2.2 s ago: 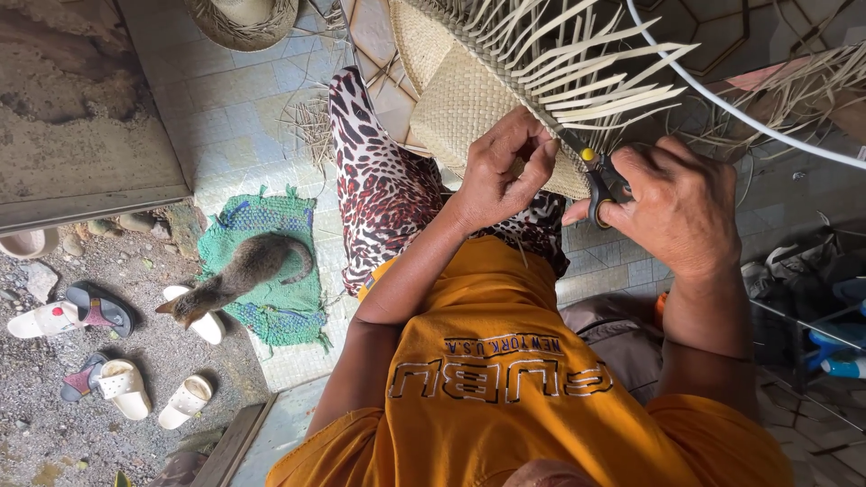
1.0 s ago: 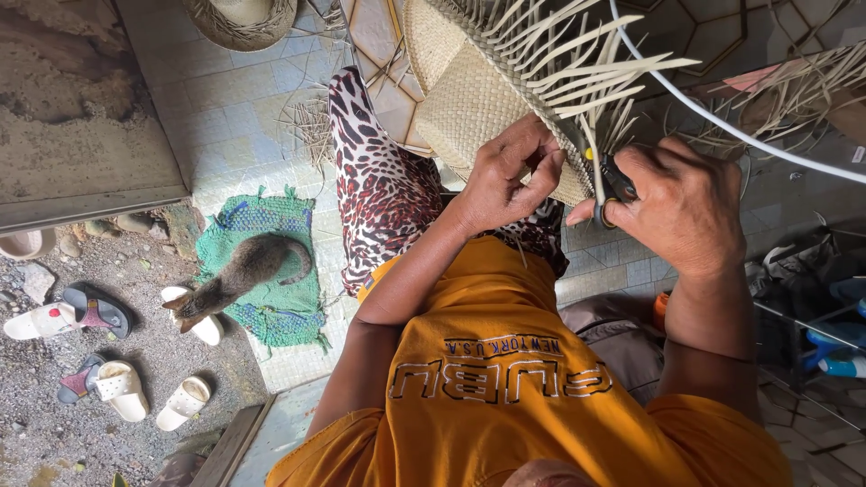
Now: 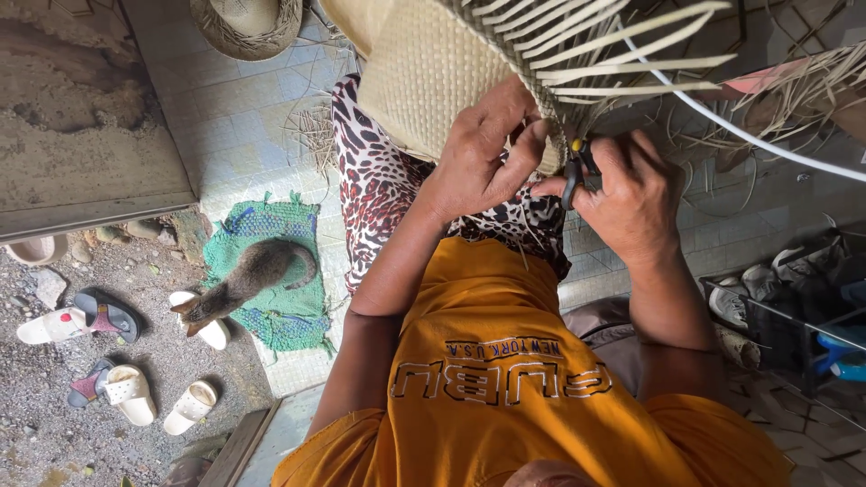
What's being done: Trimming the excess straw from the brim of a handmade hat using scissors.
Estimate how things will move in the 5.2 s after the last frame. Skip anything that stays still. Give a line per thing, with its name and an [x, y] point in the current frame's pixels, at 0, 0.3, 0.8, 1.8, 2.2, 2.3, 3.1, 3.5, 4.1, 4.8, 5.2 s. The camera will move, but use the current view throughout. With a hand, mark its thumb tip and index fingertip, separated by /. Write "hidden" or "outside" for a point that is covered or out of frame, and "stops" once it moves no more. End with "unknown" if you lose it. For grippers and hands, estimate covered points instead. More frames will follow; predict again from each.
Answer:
woven straw hat with long fringe: [453, 65] [462, 54] [464, 58] [459, 61] [457, 62] [457, 63] [458, 64] [459, 64] [464, 65] [473, 67] [475, 67]
black scissors with yellow pivot: [576, 154] [554, 137] [563, 135] [565, 138] [567, 143] [567, 143] [571, 146] [574, 144] [580, 150] stops
left hand: [536, 124]/[537, 128] [523, 110]/[530, 104] [532, 119]/[540, 103] [530, 126]/[537, 118] [528, 123]/[533, 119] [530, 125]/[533, 121] [530, 122]/[534, 119] [533, 130]/[537, 127] [537, 129]/[537, 127] [546, 142]/[545, 138] [540, 133]/[541, 133]
right hand: [530, 182]/[595, 158] [514, 170]/[578, 143] [525, 165]/[588, 151] [534, 171]/[591, 149] [535, 177]/[590, 149] [533, 177]/[590, 147] [537, 177]/[592, 148] [544, 177]/[597, 151] [548, 189]/[603, 152] [548, 191]/[608, 161] [550, 190]/[609, 157]

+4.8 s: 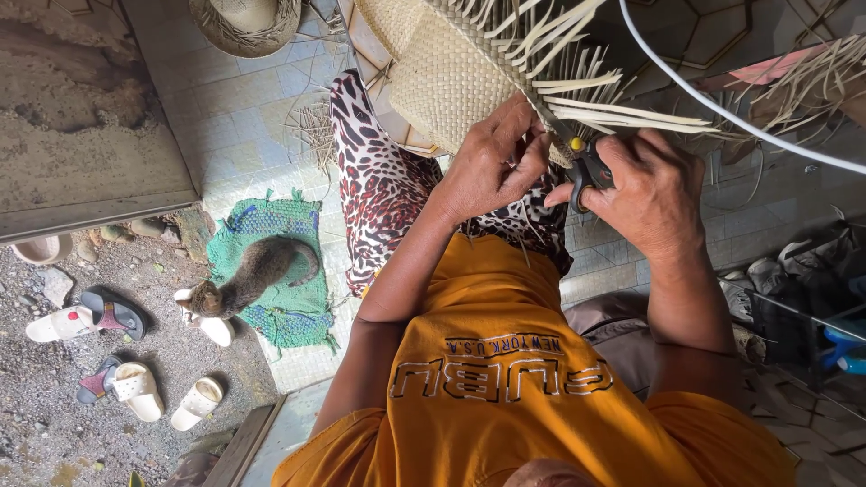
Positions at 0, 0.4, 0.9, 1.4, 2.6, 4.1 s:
woven straw hat with long fringe: [465, 68] [467, 68] [468, 71] [469, 75] [474, 82] [482, 88]
left hand: [540, 141]/[539, 137] [534, 132]/[535, 132] [534, 144]/[539, 142] [542, 150]/[542, 146] [545, 149]/[545, 146] [551, 155]/[551, 149]
right hand: [546, 190]/[605, 158] [548, 188]/[606, 155] [548, 197]/[599, 141] [550, 195]/[611, 161] [550, 199]/[605, 156] [561, 204]/[627, 169]

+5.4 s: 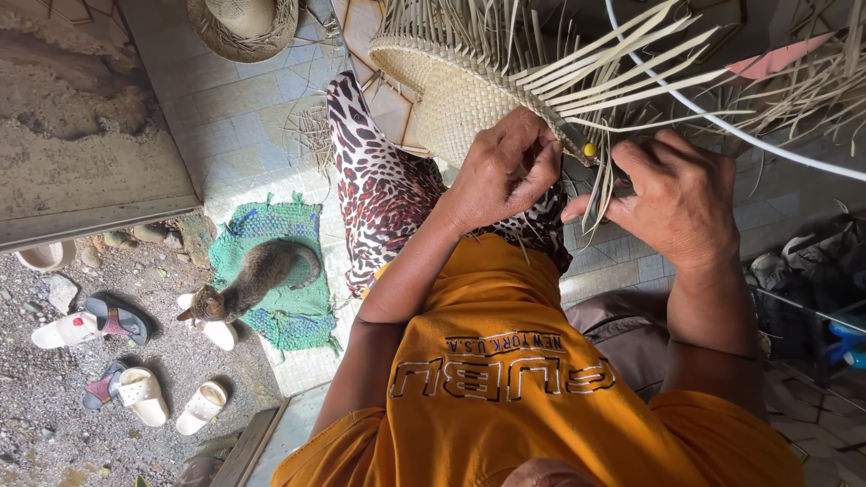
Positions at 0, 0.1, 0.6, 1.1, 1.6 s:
right hand: [565, 201]/[626, 166] [562, 207]/[617, 146] [561, 202]/[619, 155] [566, 206]/[619, 154] [573, 207]/[627, 162]

